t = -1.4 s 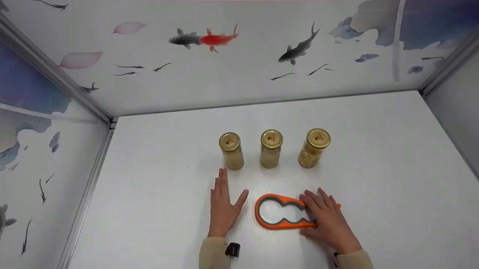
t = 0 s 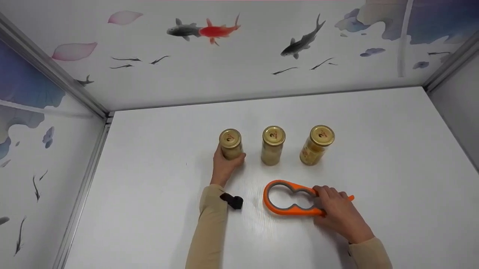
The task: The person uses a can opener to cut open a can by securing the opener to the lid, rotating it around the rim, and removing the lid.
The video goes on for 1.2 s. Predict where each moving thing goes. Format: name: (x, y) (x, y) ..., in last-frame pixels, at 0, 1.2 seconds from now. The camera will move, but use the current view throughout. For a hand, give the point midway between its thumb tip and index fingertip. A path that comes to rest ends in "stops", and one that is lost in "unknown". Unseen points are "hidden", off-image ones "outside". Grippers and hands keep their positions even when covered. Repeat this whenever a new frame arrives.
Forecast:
orange and gray jar opener: (299, 200) (307, 187)
glass jar of pale yellow food: (232, 148) (241, 166)
gold metal jar lid: (231, 138) (239, 158)
left hand: (241, 147) (251, 165)
right hand: (317, 203) (327, 190)

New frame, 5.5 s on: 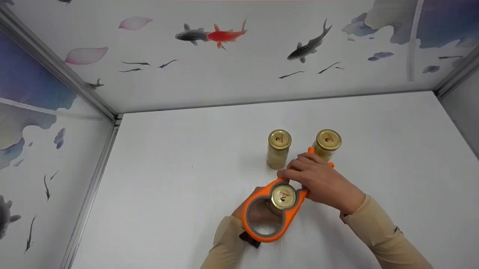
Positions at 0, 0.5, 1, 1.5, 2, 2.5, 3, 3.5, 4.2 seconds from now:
orange and gray jar opener: (282, 200) (291, 194) (300, 192) (304, 198) (307, 199) (308, 200) (311, 203) (309, 204) (300, 199)
glass jar of pale yellow food: hidden hidden hidden (250, 176) (240, 164) (230, 154) (231, 148) stops
gold metal jar lid: (284, 197) (293, 191) (303, 189) (306, 196) (310, 197) (310, 199) (313, 201) (311, 202) (302, 197)
right hand: (291, 186) (302, 180) (313, 182) (316, 190) (319, 193) (319, 194) (321, 197) (320, 199) (311, 194)

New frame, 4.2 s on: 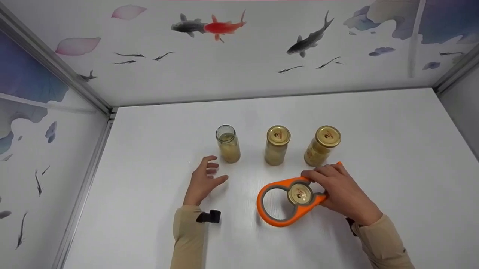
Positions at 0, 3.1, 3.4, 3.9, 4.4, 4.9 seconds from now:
orange and gray jar opener: (298, 196) (279, 188) (291, 186) (307, 185) (312, 187) (311, 187)
gold metal jar lid: (299, 194) hidden hidden (259, 192) (254, 186) (241, 178)
right hand: (309, 191) (289, 186) (303, 184) (321, 185) (326, 189) (326, 189)

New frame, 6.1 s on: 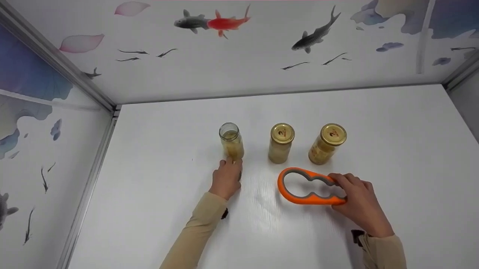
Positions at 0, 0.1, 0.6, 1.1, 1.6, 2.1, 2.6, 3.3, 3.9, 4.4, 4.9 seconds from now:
orange and gray jar opener: (317, 188) (318, 187) (321, 185) (322, 186) (325, 189) (325, 187) (312, 192) (297, 176) (294, 175) stops
glass jar of pale yellow food: (280, 146) (280, 146) (280, 146) (280, 146) (281, 142) (280, 141) (278, 148) (287, 170) (294, 181) stops
gold metal jar lid: (282, 133) (282, 133) (282, 133) (282, 133) (283, 133) (282, 131) (280, 139) (290, 163) (297, 175) stops
left hand: (243, 172) (244, 171) (257, 165) (277, 149) (289, 143) (289, 142) (288, 148) (301, 169) (305, 174) (303, 176) (305, 178)
right hand: (332, 192) (333, 191) (339, 184) (339, 191) (342, 195) (343, 193) (334, 195) (323, 174) (317, 170) (313, 175) (310, 181)

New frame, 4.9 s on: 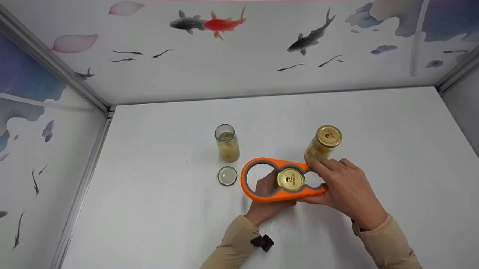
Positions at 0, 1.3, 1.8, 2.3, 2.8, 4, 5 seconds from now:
orange and gray jar opener: (288, 180) (290, 199) (299, 193) (318, 182) (330, 181) (332, 184) (332, 188)
glass jar of pale yellow food: (288, 186) hidden hidden (280, 182) (273, 166) (273, 145) (274, 145)
gold metal jar lid: (290, 179) (292, 196) (302, 190) (321, 182) (333, 181) (334, 184) (333, 189)
right hand: (306, 183) (309, 188) (317, 187) (339, 184) (351, 186) (352, 191) (350, 196)

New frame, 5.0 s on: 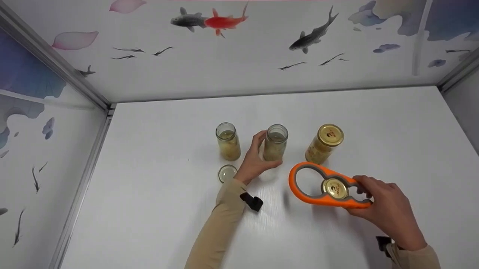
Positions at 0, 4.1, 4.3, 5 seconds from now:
orange and gray jar opener: (333, 188) (308, 184) (316, 184) (322, 187)
gold metal jar lid: (335, 188) hidden (271, 181) hidden
right hand: (351, 196) (328, 190) (336, 191) (343, 194)

